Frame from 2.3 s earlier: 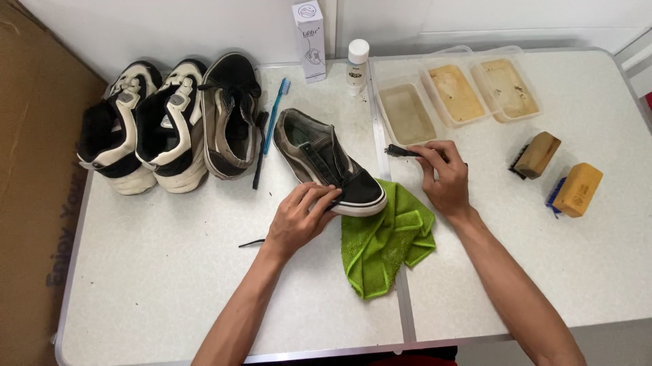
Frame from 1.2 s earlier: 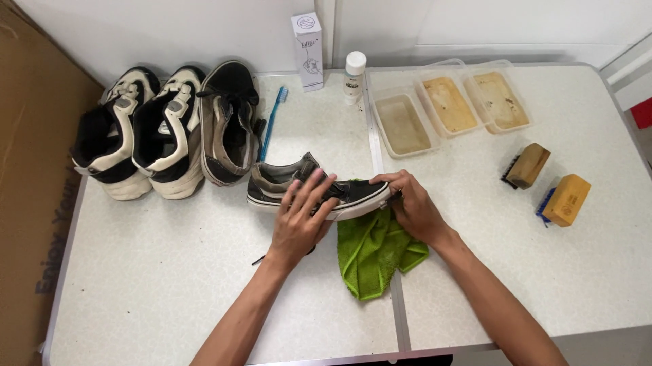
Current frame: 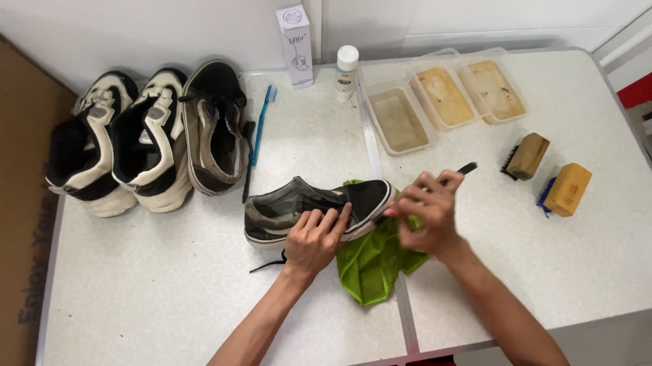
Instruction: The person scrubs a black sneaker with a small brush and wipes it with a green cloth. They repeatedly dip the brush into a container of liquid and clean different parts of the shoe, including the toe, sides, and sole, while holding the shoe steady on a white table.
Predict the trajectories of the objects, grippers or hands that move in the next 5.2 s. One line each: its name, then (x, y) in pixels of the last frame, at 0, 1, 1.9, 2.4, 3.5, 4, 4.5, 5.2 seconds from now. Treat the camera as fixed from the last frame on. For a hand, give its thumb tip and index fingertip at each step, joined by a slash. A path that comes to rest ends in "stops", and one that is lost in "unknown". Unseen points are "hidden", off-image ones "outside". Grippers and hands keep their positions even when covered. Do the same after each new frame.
small black long-handled brush: (426, 193) (421, 198) (425, 182) (414, 196) (425, 172) (421, 177) stops
left hand: (345, 217)/(348, 208) (348, 229)/(348, 208) (351, 225)/(345, 209) (355, 229)/(346, 209) (345, 220)/(346, 209) stops
right hand: (391, 202)/(398, 217) (384, 209)/(390, 224) (395, 188)/(406, 203) (379, 210)/(385, 223) (397, 174)/(416, 189) (400, 175)/(414, 196) (401, 176)/(414, 196) (399, 172)/(410, 192)

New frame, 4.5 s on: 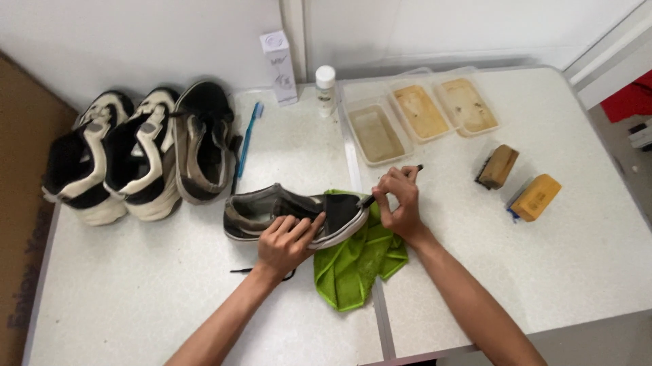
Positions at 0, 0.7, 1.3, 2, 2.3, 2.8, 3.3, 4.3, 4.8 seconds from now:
small black long-handled brush: (391, 186) (388, 184) (387, 183) (400, 181) (394, 182) (386, 184) (378, 207) (379, 204) (380, 198)
right hand: (370, 183)/(383, 202) (369, 180)/(380, 199) (370, 179)/(379, 195) (373, 188)/(390, 201) (371, 187)/(386, 198) (360, 192)/(379, 203) (348, 216)/(361, 229) (356, 213)/(356, 224) (352, 210)/(368, 222)

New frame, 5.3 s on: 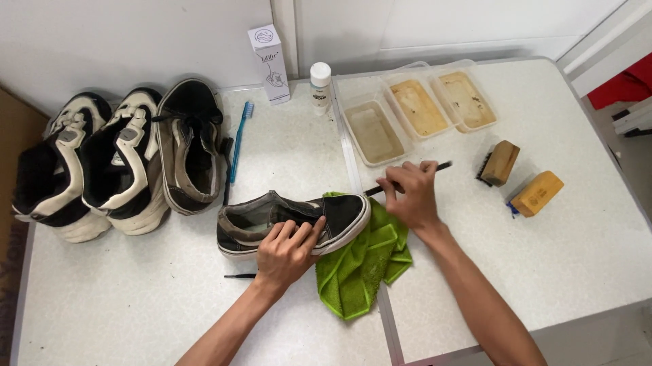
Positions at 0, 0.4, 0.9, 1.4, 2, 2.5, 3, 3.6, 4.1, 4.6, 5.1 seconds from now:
black sneaker with white stripe: (291, 219) (291, 218) (278, 217) (279, 215) (279, 215) (279, 217) (281, 218) (288, 222) (284, 216) stops
green cloth: (361, 262) (361, 262) (354, 269) (367, 247) (357, 251) (357, 257) (359, 257) (371, 248) (364, 256) (369, 246) (377, 245)
left hand: (319, 236)/(321, 223) (315, 238)/(321, 224) (300, 232)/(308, 217) (301, 231)/(307, 221) (312, 237)/(308, 225) (313, 231)/(309, 223) (314, 236)/(308, 227) (324, 238)/(313, 236) (319, 232)/(311, 222) (320, 232)/(311, 224) (311, 230)/(304, 236)
right hand: (377, 177)/(390, 191) (378, 178)/(386, 184) (356, 213)/(362, 206) (372, 199)/(372, 191) (364, 215)/(366, 171) (335, 239)/(346, 208) (351, 213)/(355, 186) (313, 252)/(306, 221) (359, 220)/(350, 198) (330, 240)/(322, 215) (317, 247)/(302, 231)

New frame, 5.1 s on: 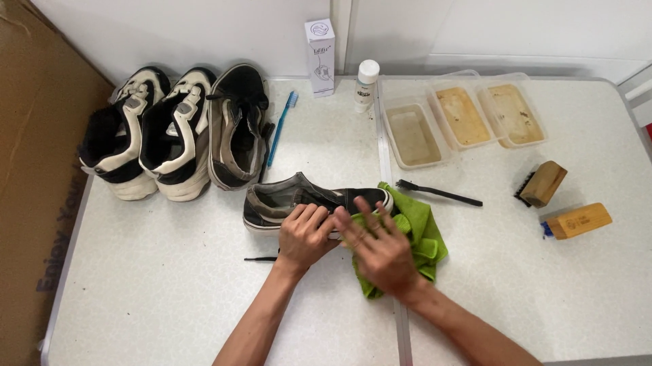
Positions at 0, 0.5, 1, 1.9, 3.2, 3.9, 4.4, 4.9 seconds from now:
black sneaker with white stripe: (316, 202) (312, 204) (311, 204) (314, 204) (314, 204) (357, 216) (350, 183) (342, 183)
green cloth: (406, 241) (407, 238) (399, 245) (400, 241) (396, 248) (398, 260) (395, 252) (396, 243)
left hand: (339, 221)/(331, 226) (336, 225)/(338, 216) (337, 220)/(339, 214) (350, 225)/(340, 213) (343, 225)/(342, 213) (356, 235)/(351, 213) (330, 228)/(348, 202) (330, 244)/(349, 194)
right hand: (342, 238)/(332, 220) (343, 248)/(335, 219) (377, 213)/(381, 202) (360, 224)/(343, 230) (392, 200)/(385, 198) (388, 228)/(385, 208) (377, 214)/(370, 198) (420, 185)/(421, 174)

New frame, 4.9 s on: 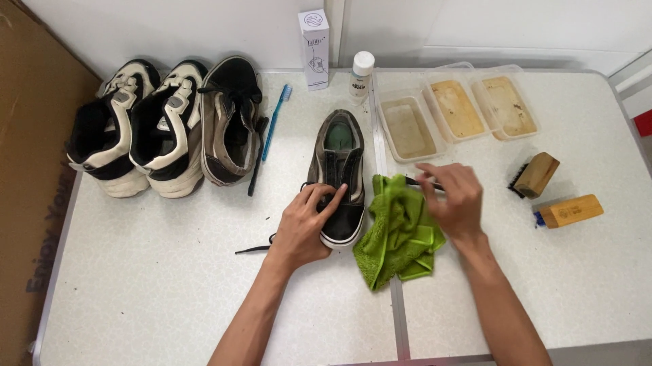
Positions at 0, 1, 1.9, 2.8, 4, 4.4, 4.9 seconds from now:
black sneaker with white stripe: (338, 177) (322, 164) (314, 173) (315, 177) stops
small black long-handled brush: (440, 187) (448, 137) (364, 163) (358, 159) (353, 178) stops
left hand: (327, 238)/(346, 188) (351, 222)/(338, 188) (349, 228)/(316, 230) (343, 233)/(316, 234) (347, 243)/(318, 236) (344, 240)/(317, 237) (343, 240)/(315, 238)
right hand: (416, 177)/(418, 167) (420, 133)/(424, 130) (342, 198)/(349, 198) (348, 181)/(353, 189) (352, 216)/(353, 217) (352, 211)/(357, 216) (348, 206)/(354, 210)

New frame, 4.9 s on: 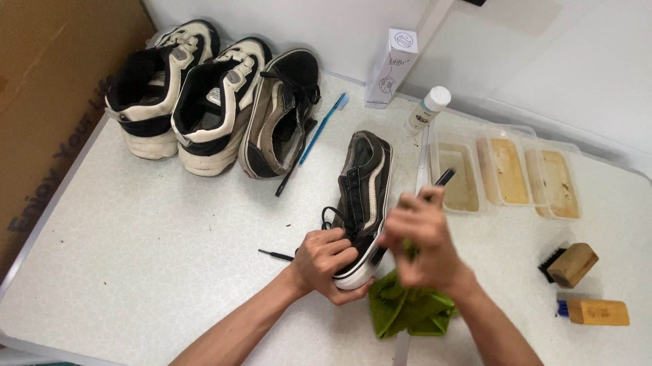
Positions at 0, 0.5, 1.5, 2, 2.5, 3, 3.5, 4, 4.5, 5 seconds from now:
small black long-handled brush: (413, 217) (419, 199) (420, 190) (425, 197) (418, 212) (404, 238) (425, 214) (402, 240) (422, 207) (413, 216)
right hand: (390, 244)/(397, 252) (395, 217)/(407, 230) (394, 197)/(401, 208) (390, 210)/(401, 222) (386, 231)/(394, 241) (370, 256)/(385, 271) (388, 229)/(399, 243) (369, 259)/(380, 276) (377, 205)/(408, 236) (369, 215)/(391, 245)

